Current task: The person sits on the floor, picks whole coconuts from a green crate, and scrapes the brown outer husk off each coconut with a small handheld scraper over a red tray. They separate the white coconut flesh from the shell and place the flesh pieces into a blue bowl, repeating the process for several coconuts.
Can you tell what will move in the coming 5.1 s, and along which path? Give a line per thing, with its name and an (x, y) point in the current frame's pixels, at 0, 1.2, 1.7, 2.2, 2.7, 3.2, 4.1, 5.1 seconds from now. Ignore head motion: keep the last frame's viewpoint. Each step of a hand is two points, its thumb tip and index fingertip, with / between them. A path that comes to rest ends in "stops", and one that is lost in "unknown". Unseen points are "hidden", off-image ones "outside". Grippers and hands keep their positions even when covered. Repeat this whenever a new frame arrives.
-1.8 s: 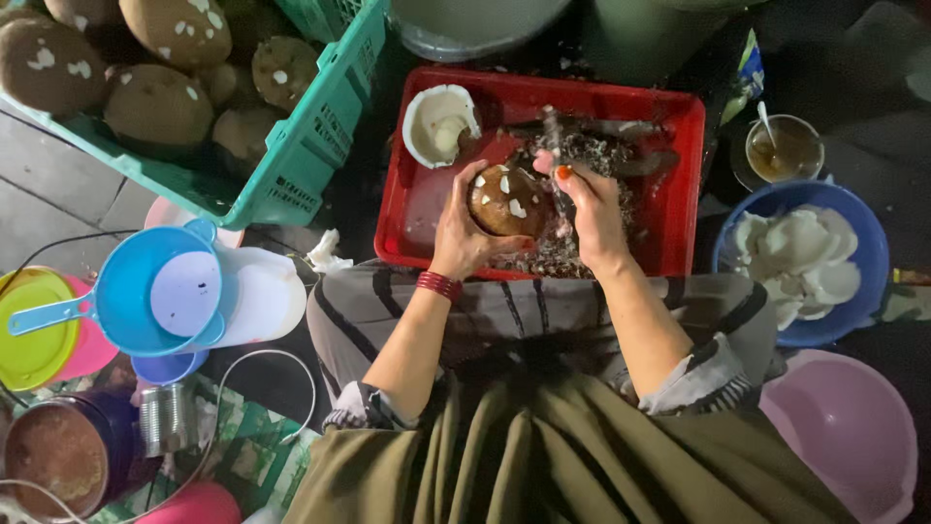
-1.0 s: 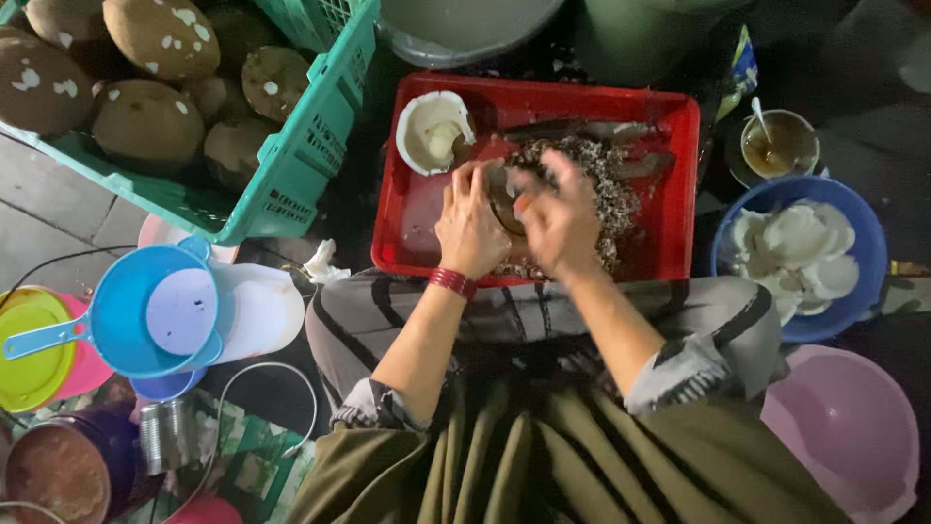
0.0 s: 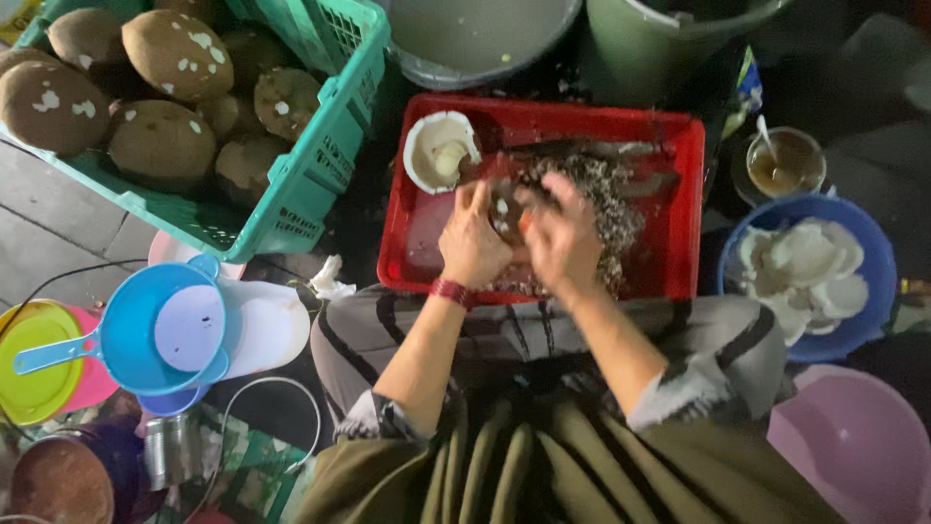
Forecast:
small handheld scraper: (515, 198) (551, 202) (525, 179) (547, 175) (529, 197) (516, 197) (524, 182) (541, 188)
left hand: (535, 237)/(506, 179) (528, 239)/(495, 188) (510, 253)/(495, 199) (520, 262)/(496, 190) (512, 250)/(492, 184) (518, 244)/(499, 180) (510, 246)/(487, 180) (524, 265)/(502, 185)
right hand: (534, 217)/(526, 196) (549, 218)/(547, 225) (530, 207)/(521, 212) (549, 199)/(539, 203) (526, 221)/(526, 214) (523, 215)/(520, 205) (519, 205)/(516, 209) (538, 198)/(533, 192)

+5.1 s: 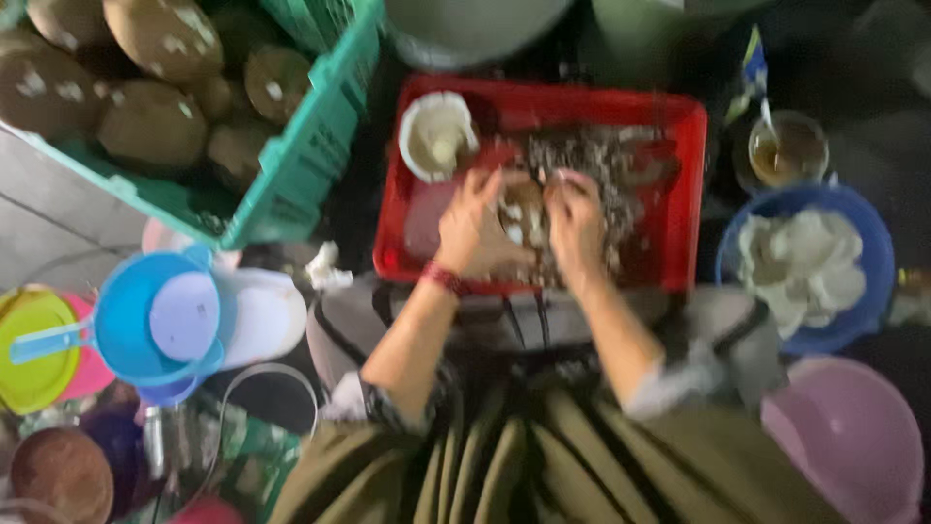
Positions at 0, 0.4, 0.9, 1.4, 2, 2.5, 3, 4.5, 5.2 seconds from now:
small handheld scraper: (547, 178) (522, 199) (537, 188) (560, 194) (542, 186) (538, 174) (551, 171) (535, 184) (557, 159)
left hand: (528, 256)/(508, 174) (532, 236)/(528, 171) (535, 228)/(513, 162) (536, 254)/(515, 178) (521, 255)/(506, 170) (525, 257)/(508, 178) (542, 250)/(524, 173) (542, 219)/(532, 166) (536, 239)/(525, 168)
right hand: (544, 189)/(539, 181) (542, 212)/(537, 196) (550, 203)/(549, 187) (549, 202)/(536, 213) (554, 191)/(541, 184) (537, 199)/(519, 197) (556, 194)/(553, 191) (550, 203)/(550, 194) (556, 188)/(551, 176)

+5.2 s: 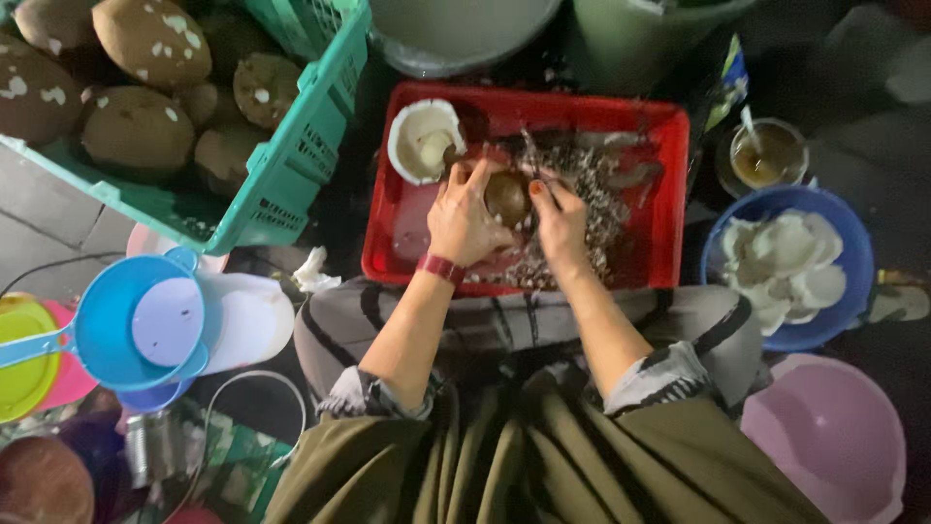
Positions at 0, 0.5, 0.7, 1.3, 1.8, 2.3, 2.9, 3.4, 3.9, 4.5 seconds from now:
brown partly peeled coconut: (505, 199) (506, 203) (512, 201) (507, 196) (511, 203) (519, 206) (512, 207) (524, 210) (468, 165) (429, 146)
small handheld scraper: (532, 162) (490, 194) (532, 161) (543, 190) (534, 182) (543, 183) (492, 199) (538, 189) (581, 180) (553, 178)
left hand: (513, 239)/(501, 170) (504, 219)/(506, 168) (506, 228)/(498, 165) (521, 237)/(497, 163) (524, 231)/(508, 173) (527, 246)/(521, 178) (521, 233)/(513, 171) (527, 245)/(512, 166) (462, 165)/(422, 136) (440, 166)/(411, 116)
right hand: (532, 190)/(527, 179) (528, 203)/(528, 186) (524, 178)/(512, 174) (547, 192)/(547, 190) (540, 202)/(537, 193) (552, 184)/(548, 178) (522, 212)/(519, 191) (549, 201)/(545, 202) (569, 180)/(560, 173) (554, 180)/(546, 175)

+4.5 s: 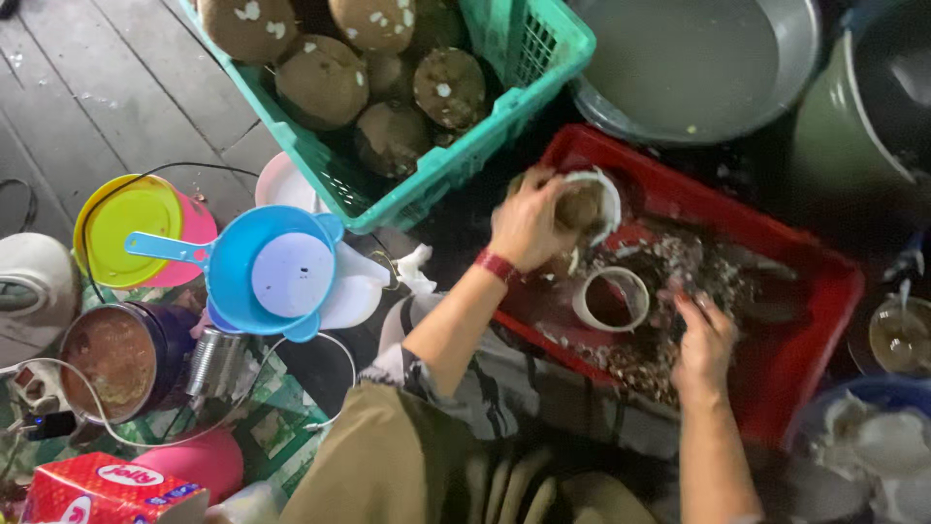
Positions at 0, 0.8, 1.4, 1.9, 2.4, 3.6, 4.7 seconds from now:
brown partly peeled coconut: (570, 208) (552, 252) stops
small handheld scraper: (681, 291) (692, 291) (725, 298) hidden hidden hidden hidden
light brown whole coconut: (372, 17) (412, 16) (648, 261) (625, 295) stops
brown whole coconut: (320, 82) (320, 82) (320, 82) (320, 82) (307, 73) outside (559, 17)
white-spotted whole coconut: (247, 19) (247, 19) (247, 19) (247, 19) (256, 12) (371, 127) (483, 7)
tan whole coconut: outside outside outside outside outside outside (249, 1)
left hand: (578, 237)/(574, 181) outside (650, 314)/(654, 216) (522, 245)/(524, 157) (276, 63)/outside (383, 160)/(368, 73) (303, 39)/outside
right hand: (682, 294)/(674, 283) (691, 299)/(686, 286) (721, 302)/(717, 284) (689, 225)/(696, 207) (326, 127)/(309, 13) outside outside

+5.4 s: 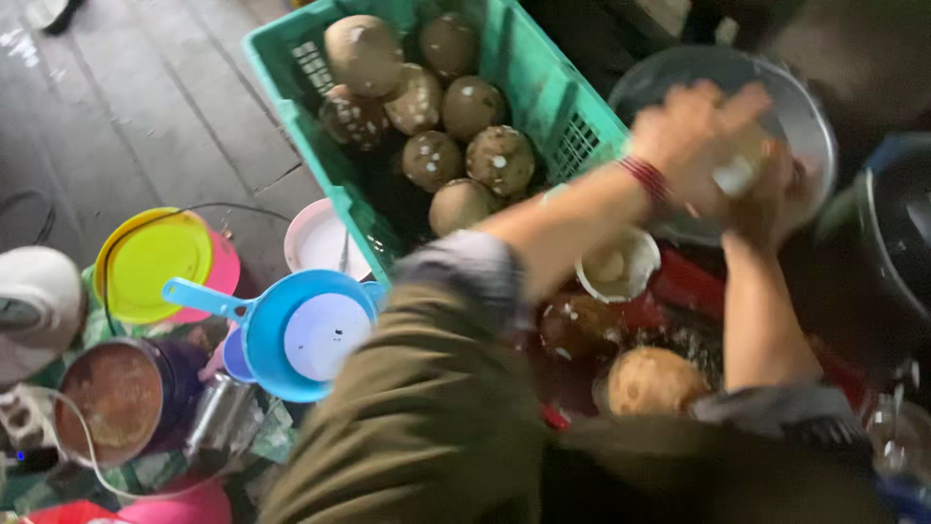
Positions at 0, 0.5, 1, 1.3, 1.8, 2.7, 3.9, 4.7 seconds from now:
tan whole coconut: (735, 157) (658, 111) (638, 123) stops
brown whole coconut: (364, 55) (364, 55) (373, 48) (406, 60) (734, 113) stops
brown whole coconut: (412, 98) (412, 98) (412, 98) (412, 98) (412, 98) (419, 94) (715, 90) (686, 87)
left hand: (703, 199)/(755, 97) (677, 110)/(697, 93) (355, 13)/outside (409, 39)/outside (507, 37)/(490, 26) (408, 86)/(397, 53) (709, 143)/(715, 32) (523, 36)/(516, 37)
right hand: (745, 132)/(764, 124) (683, 113)/(689, 110) (506, 149)/(504, 96) (498, 133)/(508, 62) (751, 86)/(760, 75) (512, 146)/(507, 119) (687, 156)/(685, 163) (673, 210)/(722, 151)

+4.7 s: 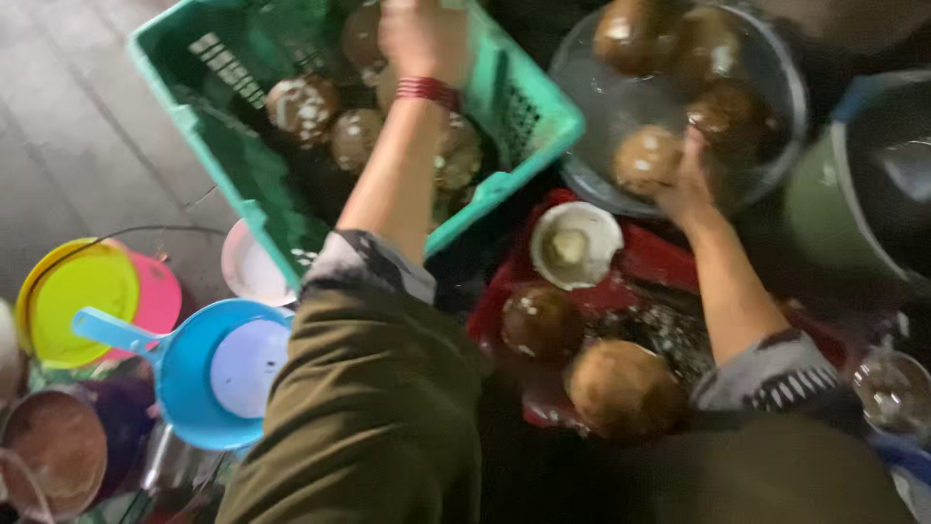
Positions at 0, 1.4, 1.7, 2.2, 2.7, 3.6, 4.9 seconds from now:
small handheld scraper: hidden hidden hidden hidden (729, 391) (683, 401) (662, 359)
light brown whole coconut: (624, 389) (624, 389) (624, 389) (632, 410) (630, 408) (628, 407) (619, 396)
dark white-flecked coconut: (303, 109) (664, 32) hidden hidden hidden hidden hidden
left hand: outside (639, 42)/outside (682, 174)/(669, 81) (613, 436)/(635, 333) (591, 438)/(650, 367) (615, 411)/(605, 327) (603, 431)/(624, 356)
right hand: (633, 173)/(682, 102) (642, 197)/(663, 173) (666, 287)/(667, 253) (666, 405)/(676, 392) (707, 402)/(721, 378) (691, 384)/(678, 367) (653, 381)/(653, 360)

